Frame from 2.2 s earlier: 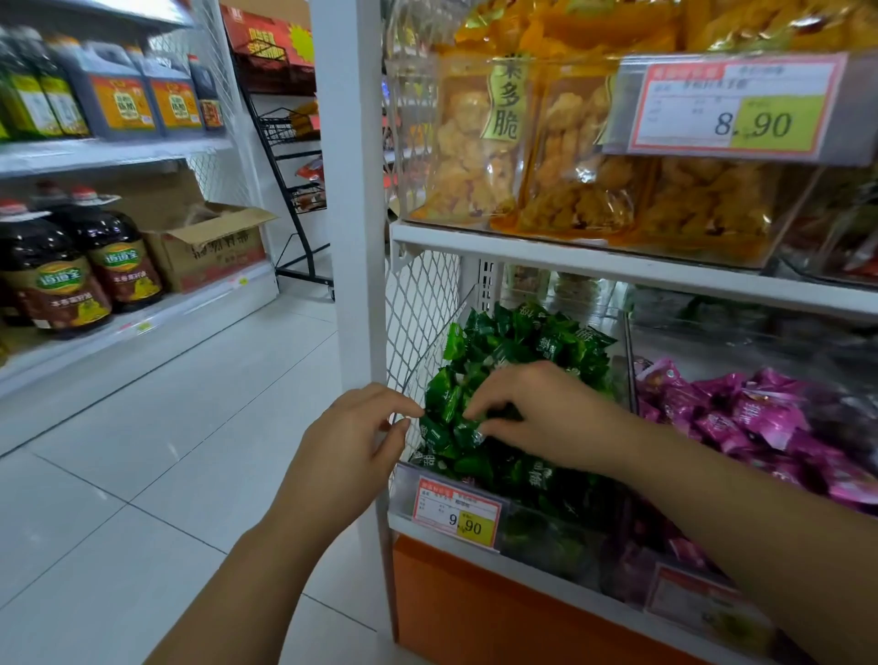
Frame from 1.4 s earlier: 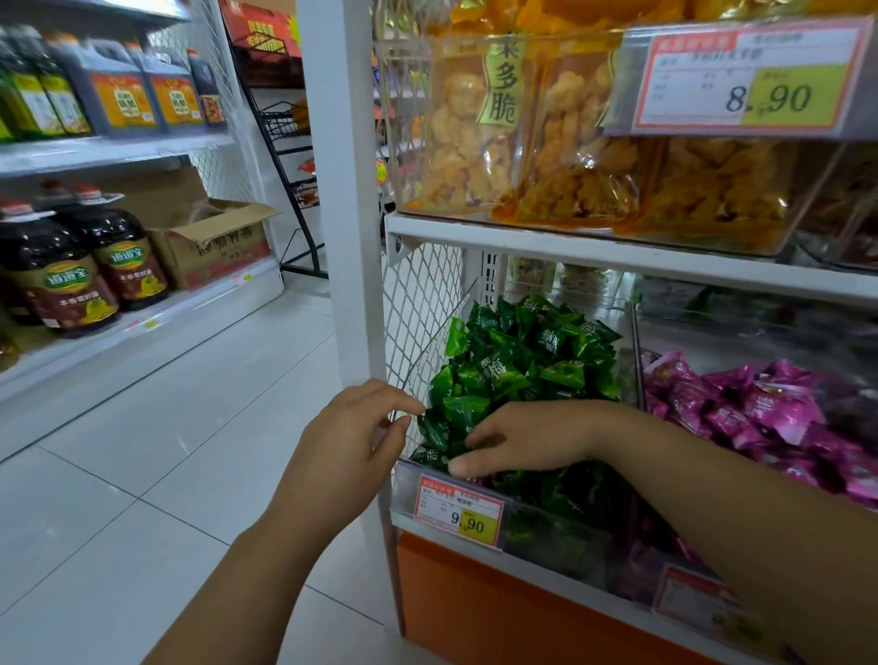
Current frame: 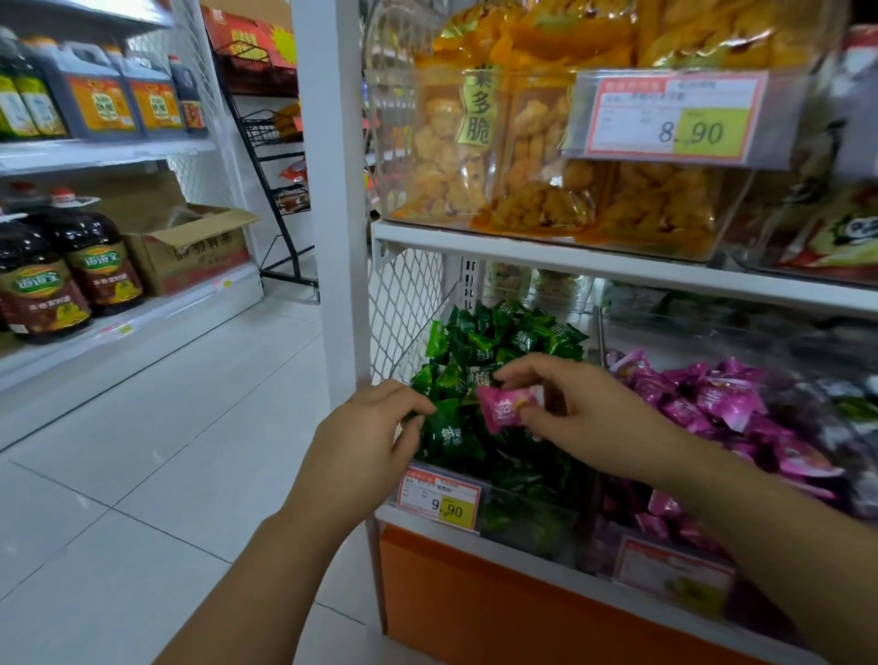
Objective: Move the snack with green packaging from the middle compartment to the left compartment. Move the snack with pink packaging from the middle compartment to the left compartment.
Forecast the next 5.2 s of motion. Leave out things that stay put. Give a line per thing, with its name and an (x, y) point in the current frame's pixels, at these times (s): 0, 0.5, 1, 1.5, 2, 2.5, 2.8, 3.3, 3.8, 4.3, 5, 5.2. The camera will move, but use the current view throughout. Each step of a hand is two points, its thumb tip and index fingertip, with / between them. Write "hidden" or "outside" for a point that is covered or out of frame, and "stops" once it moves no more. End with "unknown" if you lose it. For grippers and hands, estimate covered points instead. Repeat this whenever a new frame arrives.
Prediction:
pink wrapped candy: hidden hidden hidden (524, 470) (530, 459) (537, 447) (602, 419) (747, 403) hidden hidden hidden hidden
left hand: (418, 416)/(436, 409) (464, 435)/(487, 425) (542, 470)/(562, 456) (474, 432)/(497, 436) (521, 475)/(532, 459) (534, 431)/(534, 429) (595, 404)/(598, 409) (578, 405)/(594, 385) (525, 446)/(558, 410) (515, 452)/(546, 425) (556, 489)/(565, 444) (553, 503)/(566, 455)
right hand: (512, 405)/(485, 378) (708, 445)/(681, 401) (635, 470)/(574, 447) (634, 487)/(573, 458) (637, 498)/(573, 460) (624, 492)/(573, 456) (605, 443)/(612, 374) (694, 396)/(701, 374) (599, 454)/(572, 420) (601, 458)/(572, 423) (600, 465)/(570, 426) (601, 470)/(571, 425)

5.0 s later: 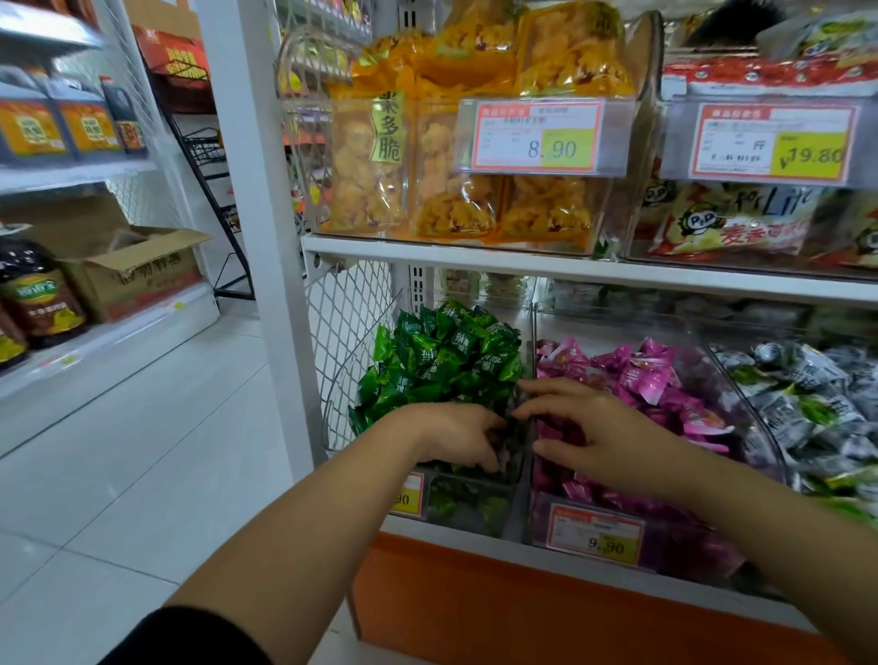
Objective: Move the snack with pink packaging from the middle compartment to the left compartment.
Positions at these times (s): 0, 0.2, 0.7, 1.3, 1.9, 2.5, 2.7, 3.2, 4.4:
white wrapped candy: hidden hidden hidden (499, 469) (503, 445) (815, 390) hidden hidden hidden
blue and green wrapped candy: hidden hidden hidden hidden (498, 475) (498, 475) (498, 475) (498, 475) (513, 403)
left hand: (495, 470)/(505, 430) (492, 483)/(506, 439) (514, 500)/(511, 426) (510, 498)/(522, 422) (498, 421)/(507, 425) (636, 384)/(660, 378) (584, 386)/(606, 379) (501, 444)/(524, 444) (495, 422)/(519, 383)
right hand: (526, 442)/(500, 410) (527, 446)/(501, 409) (526, 445)/(500, 408) (525, 446)/(499, 409) (564, 453)/(536, 423) (810, 397)/(800, 358) (808, 435)/(790, 389) (584, 426)/(558, 376) (528, 476)/(511, 385)

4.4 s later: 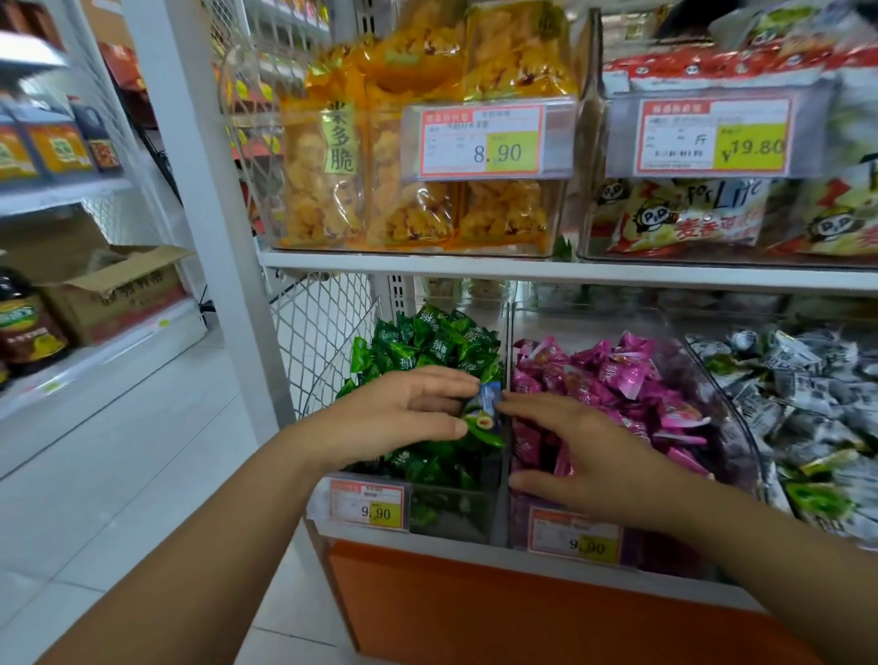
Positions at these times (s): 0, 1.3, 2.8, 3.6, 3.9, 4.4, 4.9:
left hand: (467, 429)/(490, 388) (808, 446)/(826, 420) (448, 428)/(464, 414) (449, 381)/(463, 373) (436, 381)/(457, 364) (440, 386)/(456, 369) (451, 356)/(457, 352)
right hand: (503, 482)/(483, 390) outside (503, 421)/(480, 418) (505, 408)/(477, 413) (507, 411)/(476, 411) (505, 414)/(476, 411) (504, 410)/(476, 401)

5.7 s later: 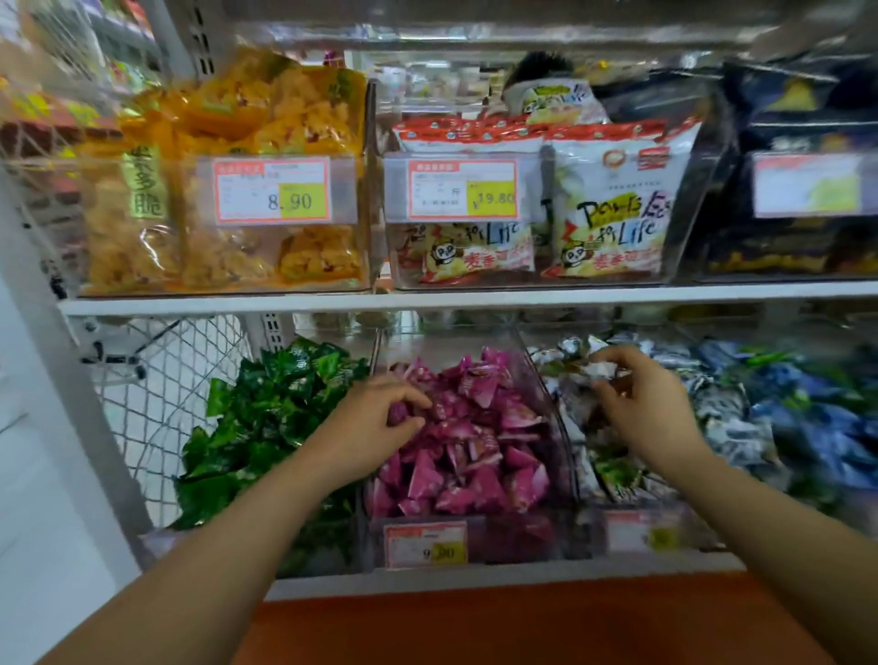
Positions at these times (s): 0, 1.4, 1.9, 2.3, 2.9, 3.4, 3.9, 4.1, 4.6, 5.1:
white wrapped candy: hidden hidden hidden hidden hidden (353, 419) (408, 379) (520, 378) hidden hidden
left hand: (429, 416)/(438, 404) (354, 426)/(364, 412) (300, 419)/(307, 418) (260, 416)/(253, 434) (362, 431)/(360, 420) (344, 410)/(350, 410) (382, 366)/(387, 371) (443, 389)/(452, 384) (488, 399)/(501, 397) (487, 389)/(503, 384)
right hand: (594, 373)/(590, 354) (383, 412)/(344, 423) (376, 420)/(340, 425) (375, 424)/(337, 425) (378, 413)/(340, 417) (378, 415)/(339, 414) (400, 401)/(396, 374) (514, 389)/(519, 364) (631, 407)/(643, 368) (587, 401)/(592, 362)

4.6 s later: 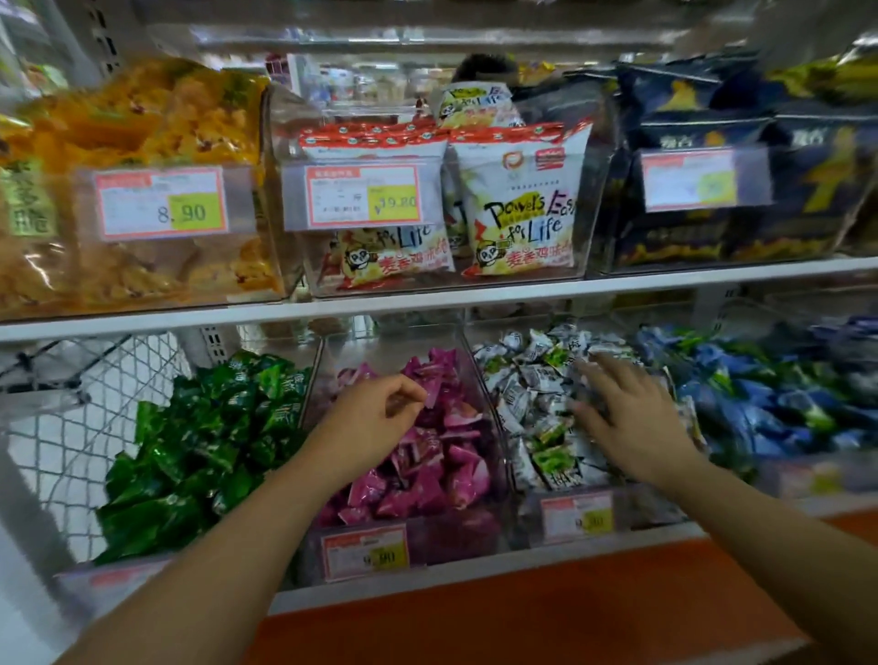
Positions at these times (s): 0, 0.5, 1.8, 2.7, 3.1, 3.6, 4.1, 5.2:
left hand: (423, 400)/(436, 397) (422, 391)/(437, 385) (565, 378)/(563, 359) (558, 368)/(542, 349) (589, 431)/(576, 380) (559, 397)/(552, 361) (214, 457)/(232, 428) (35, 502)/(70, 469)
right hand: (562, 398)/(576, 359) (525, 394)/(532, 355) (557, 372)/(560, 345) (561, 356)/(562, 335) (622, 428)/(590, 377) (582, 405)/(562, 377) (311, 453)/(289, 439) (220, 449)/(227, 440)

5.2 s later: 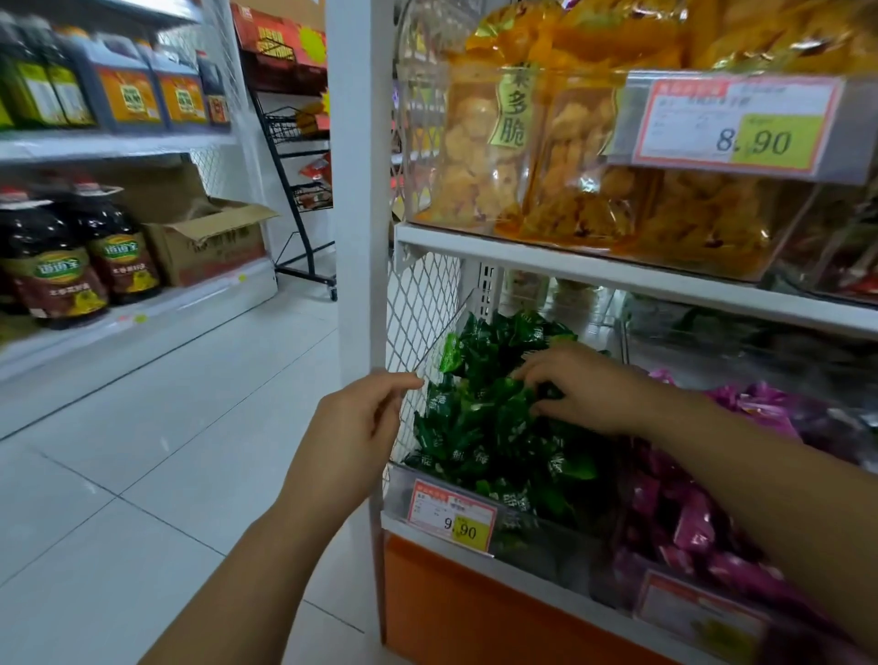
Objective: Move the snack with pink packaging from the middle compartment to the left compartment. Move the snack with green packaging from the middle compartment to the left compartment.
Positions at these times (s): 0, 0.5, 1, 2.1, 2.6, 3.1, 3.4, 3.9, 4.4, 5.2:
white wrapped candy: hidden hidden hidden (471, 412) (564, 402) outside hidden hidden hidden hidden
left hand: (398, 397)/(427, 379) (398, 396)/(425, 380) (397, 394)/(427, 380) (415, 395)/(439, 378) (490, 392)/(515, 376) (657, 442)/(671, 420) (655, 445)/(674, 425) (519, 421)/(539, 400) (386, 407)/(408, 390) (399, 393)/(420, 380)
right hand: (522, 407)/(523, 399) (554, 392)/(545, 380) (473, 391)/(461, 360) (463, 412)/(461, 396) (558, 406)/(562, 384) outside outside (780, 459)/(750, 440) (490, 393)/(480, 355) (489, 425)/(478, 398)

